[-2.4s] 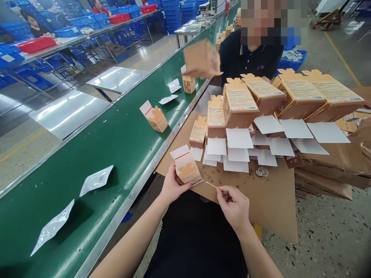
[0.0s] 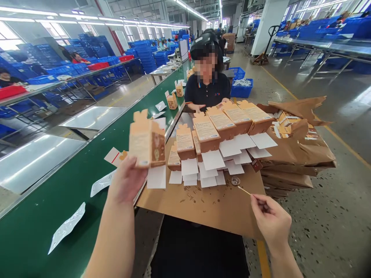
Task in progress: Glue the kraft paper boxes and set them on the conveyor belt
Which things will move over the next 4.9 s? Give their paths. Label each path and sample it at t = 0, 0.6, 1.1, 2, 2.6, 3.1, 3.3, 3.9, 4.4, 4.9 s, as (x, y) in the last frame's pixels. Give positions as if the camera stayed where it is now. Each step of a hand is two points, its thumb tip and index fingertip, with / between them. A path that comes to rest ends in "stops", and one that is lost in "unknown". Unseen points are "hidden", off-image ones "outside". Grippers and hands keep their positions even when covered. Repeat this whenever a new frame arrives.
thin glue swab: (246, 192) (234, 188) (184, 210) (201, 214) (198, 215) (194, 214) (211, 213) (229, 204) (241, 183) (193, 210)
kraft paper box: (147, 144) (151, 189) (153, 186) (166, 196) (151, 197) (98, 192) (130, 151) stops
kraft paper box: hidden hidden hidden (160, 152) (160, 152) (160, 152) (160, 152) (163, 153) (149, 191) (157, 188)
left hand: (144, 155)/(149, 146) (159, 197)/(157, 185) (159, 196)/(156, 185) (171, 212)/(164, 190) (160, 206)/(151, 191) (121, 198)/(103, 192) (119, 206)/(98, 206) (163, 156)/(160, 156) (152, 199)/(152, 188) (166, 196)/(157, 185)
right hand: (251, 196)/(250, 200) (235, 192)/(236, 195) (187, 210)/(184, 219) (208, 215)/(206, 223) (205, 217)/(204, 225) (201, 216)/(201, 223) (217, 217)/(217, 223) (235, 209)/(235, 212) (239, 181)/(242, 188) (201, 211)/(199, 218)

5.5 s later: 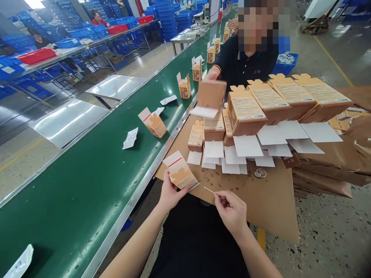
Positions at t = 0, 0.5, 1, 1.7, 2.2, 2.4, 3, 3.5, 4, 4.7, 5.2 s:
thin glue swab: (210, 191) (213, 198) (216, 198) (248, 199) (272, 182) (269, 175) (207, 189) (210, 188) (221, 198) (216, 195) (238, 199)
kraft paper box: (183, 174) (184, 178) (124, 163) (154, 120) stops
kraft paper box: (196, 137) (196, 137) (196, 137) (196, 137) (189, 140) (175, 155) (182, 161) (185, 168) (190, 177) (131, 151) (143, 137)
left hand: (190, 185)/(177, 171) (188, 185)/(179, 172) (142, 168)/(126, 162) (157, 156)/(150, 150) (191, 142)/(189, 141) (177, 157)/(175, 152) (188, 170)/(179, 160) (192, 179)/(180, 165) (196, 186)/(188, 173) (144, 158)/(131, 153) (154, 146)/(145, 139)
right hand: (217, 193)/(214, 200) (222, 201)/(218, 209) (223, 201)/(221, 207) (255, 205)/(254, 207) (281, 187)/(277, 190) (270, 174)/(269, 181) (214, 191)/(210, 199) (217, 190)/(214, 196) (228, 201)/(225, 207) (222, 198)/(222, 203) (244, 205)/(244, 208)

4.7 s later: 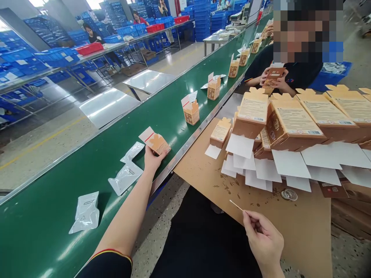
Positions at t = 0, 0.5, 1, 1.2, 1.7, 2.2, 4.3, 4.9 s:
thin glue swab: (237, 206) (261, 218) (308, 216) (307, 206) (288, 205) (222, 193) (311, 210) (285, 202)
kraft paper box: (158, 144) (176, 133) stops
kraft paper box: (220, 133) (220, 133) (218, 138) (204, 155) (213, 162) (211, 164) (192, 132) (192, 132)
kraft paper box: hidden hidden hidden hidden hidden (232, 106) hidden (209, 163)
left hand: (166, 152)/(155, 144) (180, 143)/(173, 134) (215, 140)/(211, 144) (198, 160)/(196, 153) (211, 174)/(202, 161) (210, 178)/(200, 162) unknown
right hand: (245, 212)/(242, 216) (270, 227)/(267, 229) (322, 227)/(311, 227) (317, 212)/(309, 216) (295, 212)/(290, 213) (224, 193)/(220, 201) (324, 219)/(315, 223) (290, 208)/(287, 209)

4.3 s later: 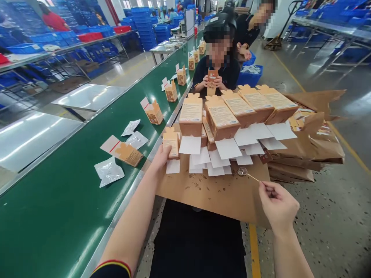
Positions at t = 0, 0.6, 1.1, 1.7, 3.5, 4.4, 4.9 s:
thin glue swab: (254, 178) (238, 179) (193, 193) (210, 197) (251, 173) (202, 196) (209, 195)
kraft paper box: hidden (172, 169) (172, 173) (180, 185) (148, 116) stops
kraft paper box: hidden (174, 143) (174, 143) (174, 143) hidden (182, 174) (186, 178)
right hand: (260, 182)/(259, 186) (241, 183)/(241, 184) (195, 192)/(194, 200) (217, 199)/(215, 204) (253, 174)/(253, 179) (208, 196)/(205, 202) (215, 197)/(212, 203)

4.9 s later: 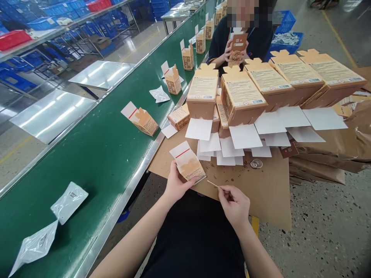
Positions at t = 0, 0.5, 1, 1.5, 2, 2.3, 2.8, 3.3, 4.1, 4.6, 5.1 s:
thin glue swab: (214, 185) (215, 190) (214, 185) (231, 184) (266, 167) (266, 168) (192, 182) (202, 181) (206, 190) (222, 184) hidden
kraft paper box: (190, 165) (184, 170) (100, 147) (161, 67) stops
kraft paper box: (180, 117) (180, 117) (180, 117) (180, 117) (164, 142) (166, 155) (171, 159) (174, 164) (174, 172) (107, 152) (142, 100)
left hand: (197, 177)/(185, 162) (191, 176)/(181, 164) (133, 153)/(112, 150) (172, 111)/(168, 112) (165, 148)/(161, 141) (174, 165)/(169, 153) (181, 170)/(171, 157) (186, 177)/(174, 161) (185, 179)/(176, 164) (137, 159)/(115, 155) (148, 139)/(142, 136)
right hand: (220, 187)/(217, 193) (222, 194)/(220, 199) (222, 191)/(221, 195) (239, 191)/(238, 193) (267, 168)/(268, 175) (265, 168)/(265, 174) (197, 183)/(194, 191) (208, 184)/(205, 189) (213, 194)/(211, 198) (227, 191)/(230, 191) unknown

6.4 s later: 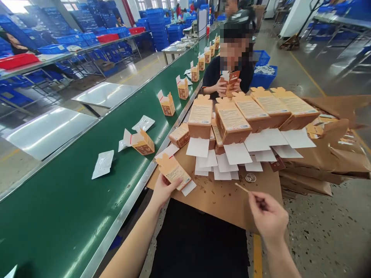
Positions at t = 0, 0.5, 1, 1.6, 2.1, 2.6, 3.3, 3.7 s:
thin glue swab: (243, 188) (195, 193) (209, 197) (209, 203) (241, 202) (259, 188) (232, 191) (195, 191)
kraft paper box: (174, 171) (176, 172) (184, 181) (113, 173) (118, 158) stops
kraft paper box: (180, 135) (180, 135) (180, 135) (180, 135) (180, 135) (175, 145) (171, 171) (177, 171)
left hand: (181, 178)/(173, 170) (184, 181)/(174, 170) (191, 190)/(179, 176) (137, 174)/(115, 171) (133, 176)/(119, 173) (177, 152)/(168, 150) (178, 181)/(170, 169) (183, 182)/(173, 171)
right hand: (246, 193)/(245, 195) (199, 191)/(197, 199) (216, 201)/(213, 207) (217, 206)/(214, 212) (246, 208)/(246, 210) (266, 193)/(263, 196) (238, 195)/(237, 198) (198, 191)/(197, 199)

